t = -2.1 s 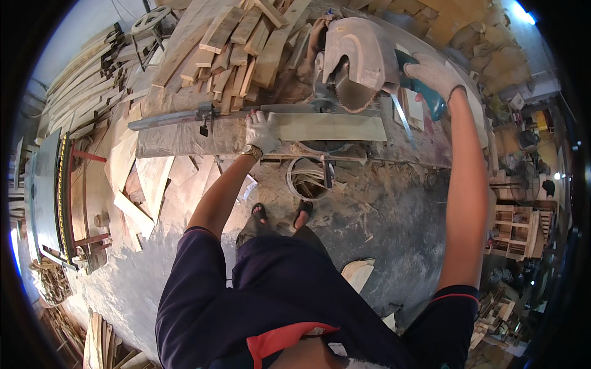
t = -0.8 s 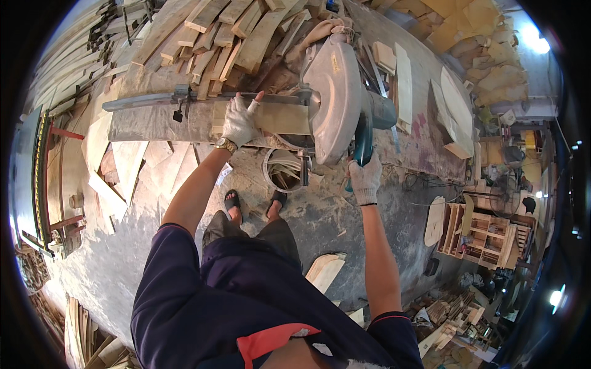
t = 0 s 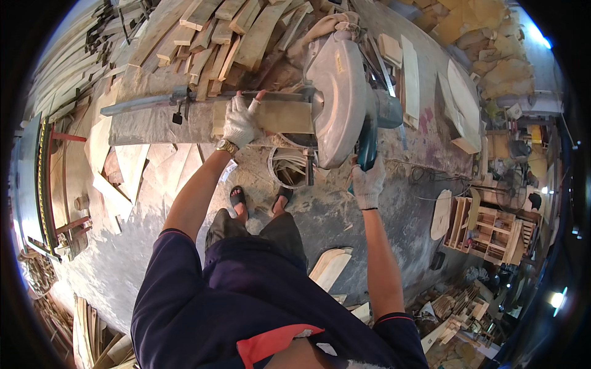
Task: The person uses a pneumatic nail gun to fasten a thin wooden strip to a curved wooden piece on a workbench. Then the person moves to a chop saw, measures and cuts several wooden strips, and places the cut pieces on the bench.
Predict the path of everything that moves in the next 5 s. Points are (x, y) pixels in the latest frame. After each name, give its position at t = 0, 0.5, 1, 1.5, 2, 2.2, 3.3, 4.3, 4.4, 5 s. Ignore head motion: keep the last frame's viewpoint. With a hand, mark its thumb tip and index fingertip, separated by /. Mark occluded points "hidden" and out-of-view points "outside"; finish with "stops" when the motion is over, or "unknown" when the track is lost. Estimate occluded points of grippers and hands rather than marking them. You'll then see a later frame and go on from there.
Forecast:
chop saw with teal handle: (347, 105) (348, 105) (343, 107) (355, 80) (365, 61) stops
metal guide rail with stop: (164, 100) (164, 100) (164, 100) (164, 100) (164, 100) (164, 100) (171, 108) (165, 146) (165, 145) (172, 136)
pale wooden strip: (270, 117) (271, 118) (272, 118) (281, 115) (284, 110) (268, 116) (267, 120) (265, 134) stops
left hand: (269, 133)/(263, 87) (269, 135)/(262, 89) (266, 136)/(260, 90) (257, 130)/(253, 87) (220, 110)/(237, 84) (249, 122)/(249, 88) (172, 109)/(171, 101) (189, 153)/(194, 155) (188, 151)/(194, 154) (182, 148)/(194, 145)
right hand: (357, 164)/(362, 156) (356, 164)/(364, 159) (349, 168)/(354, 163) (379, 130)/(394, 114) (274, 122)/(277, 100) (266, 118)/(262, 90) (285, 130)/(279, 93) (295, 140)/(283, 104) stops

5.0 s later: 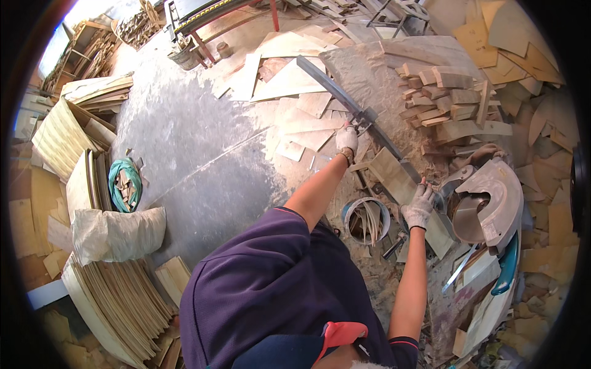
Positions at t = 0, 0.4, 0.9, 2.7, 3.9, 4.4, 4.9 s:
metal guide rail with stop: (353, 108) (354, 108) (352, 109) (342, 127) (358, 134) stops
pale wooden strip: (397, 180) (395, 180) (396, 187) (386, 193) (386, 189) stops
left hand: (347, 121)/(352, 130) (355, 130)/(346, 131) (346, 129)/(338, 131) (362, 141)/(361, 139) (348, 160)/(345, 155) (347, 147)/(342, 154) (349, 152)/(343, 152)
right hand: (404, 205)/(424, 181) (404, 205)/(425, 178) (403, 206)/(422, 179) (402, 206)/(412, 183) (400, 200)/(409, 179) (399, 194)/(408, 174) (398, 195)/(408, 175)

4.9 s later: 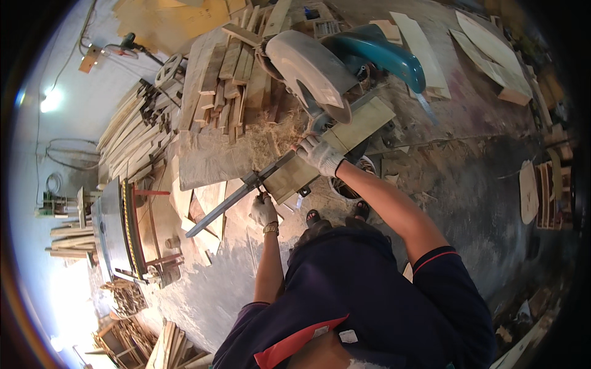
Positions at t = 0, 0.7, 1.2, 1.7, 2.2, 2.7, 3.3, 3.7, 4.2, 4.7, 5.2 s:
chop saw with teal handle: (328, 69) (328, 69) (312, 74) (306, 55) (319, 56) stops
metal guide rail with stop: (240, 193) (236, 196) (230, 203) (214, 157) stops
pale wooden strip: (297, 173) (305, 168) (321, 170) (299, 150) (288, 149) (319, 172) (467, 129) (469, 106) stops
short wooden offcut: (364, 124) (364, 124) (364, 124) (364, 124) (364, 124) (364, 124) (356, 129) (394, 125) (380, 46) stops
pale wooden strip: (420, 48) (420, 48) (420, 48) (420, 48) (420, 48) (420, 48) (420, 48) (420, 48) (423, 52) (434, 97) (344, 139)
left hand: (265, 193)/(265, 196) (273, 199)/(267, 197) (232, 216)/(224, 214) (211, 169)/(204, 166) (257, 167)/(267, 172) (271, 178)/(277, 181) (336, 158)/(327, 141) (374, 142)/(370, 152) (361, 90)/(366, 94) (419, 138)/(397, 109) (323, 172)/(317, 142)
right hand: (311, 159)/(293, 145) (319, 154)/(300, 144) (340, 166)/(313, 144) (318, 154)/(298, 123) (296, 169)/(308, 144) (356, 147)/(359, 160) (483, 149)/(477, 146) (453, 123)/(456, 122) (427, 83)/(428, 87) (394, 160)/(389, 162) (389, 180)/(388, 184)

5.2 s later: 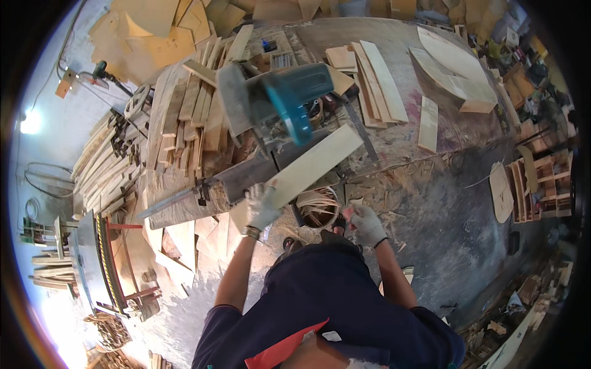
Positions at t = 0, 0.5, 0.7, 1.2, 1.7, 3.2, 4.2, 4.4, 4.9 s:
chop saw with teal handle: (268, 100) (268, 100) (268, 100) (261, 101) (269, 112) (293, 149) (266, 101) stops
pale wooden strip: (297, 177) (273, 178) (279, 169) (276, 170) (269, 173) (259, 179) (240, 188) (269, 219) (404, 135)
left hand: (282, 208)/(273, 180) (268, 201)/(253, 175) (274, 187)/(252, 169) (265, 190)/(243, 174) (266, 190)/(240, 160) (257, 197)/(237, 167) (227, 214)/(222, 215) (257, 231)/(253, 242) (333, 165)/(339, 169)
right hand: (345, 212)/(345, 216) (385, 135)/(389, 119) (283, 86)/(298, 63) (292, 88)/(299, 66) (302, 113)/(311, 90) (317, 204)/(330, 184) (288, 96)/(290, 93) (328, 176)/(329, 178) (412, 144)/(410, 145)

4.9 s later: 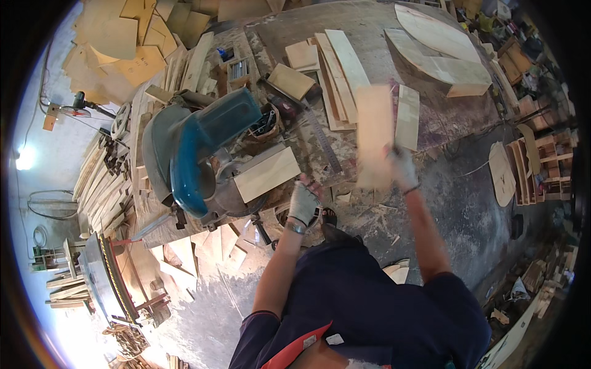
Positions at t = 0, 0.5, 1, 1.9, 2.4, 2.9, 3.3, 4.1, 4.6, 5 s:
chop saw with teal handle: (189, 148) (189, 148) (189, 148) (189, 148) (189, 148) (189, 148) (189, 148) (199, 155) (223, 164) (195, 157)
pale wooden strip: (375, 137) (413, 111) stops
short pale wooden offcut: (268, 174) (267, 174) (299, 160) (286, 57) stops
tan wooden strip with dark knots: (336, 78) (336, 78) (340, 78) (334, 140) (320, 181) (263, 206) (242, 190) (238, 191) (229, 196) (240, 190)
left hand: (299, 177)/(309, 178) (269, 178)/(281, 185) (304, 172)/(303, 171) (333, 184)/(330, 183) (328, 224)/(321, 204) (251, 222)/(242, 199) (230, 214)/(210, 195) (228, 213)/(205, 196) (228, 213)/(212, 195) (223, 216)/(212, 196)
right hand: (385, 147)/(383, 147) (365, 115)/(366, 120) (360, 119)/(361, 123) (347, 180)/(347, 185) (378, 191)/(393, 189) (332, 182)/(333, 161) (242, 196)/(254, 147) (223, 159)/(230, 127) (263, 196)/(268, 175) (209, 132)/(230, 103)

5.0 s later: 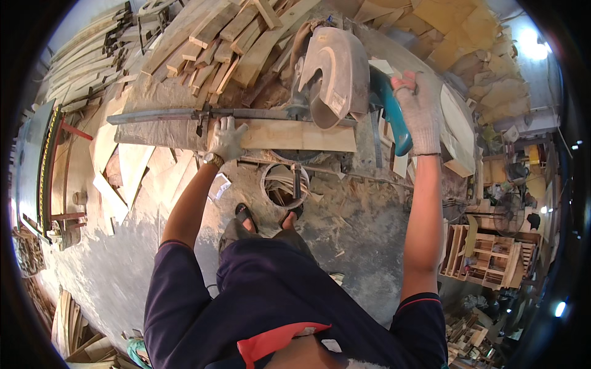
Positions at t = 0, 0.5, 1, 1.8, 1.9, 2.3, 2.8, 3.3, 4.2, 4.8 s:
chop saw with teal handle: (349, 81) (357, 78) (357, 78) (357, 78) (357, 78) (357, 78) (358, 78) (339, 94) (329, 94) (303, 104)
tan wooden strip with dark knots: (284, 135) (337, 191) (365, 152) (352, 147) (371, 142) (349, 149) (337, 140) (336, 140) (338, 145) (344, 146)
left hand: (241, 150)/(245, 124) (265, 228)/(262, 196) (359, 214)/(350, 206) (323, 219)/(315, 219) (322, 219)/(313, 220) (380, 154)/(380, 136) (395, 76)/(371, 52) (364, 116)/(333, 86) (356, 127)/(320, 97) (334, 160)/(300, 133)
right hand: (398, 84)/(407, 80) (332, 199)/(331, 189) (359, 192)/(381, 158) (364, 172)/(368, 144) (373, 167)/(379, 140) (362, 170)/(363, 137) (345, 157)/(340, 126) (343, 155)/(337, 131) (338, 157)/(332, 134) (337, 156)/(333, 134)

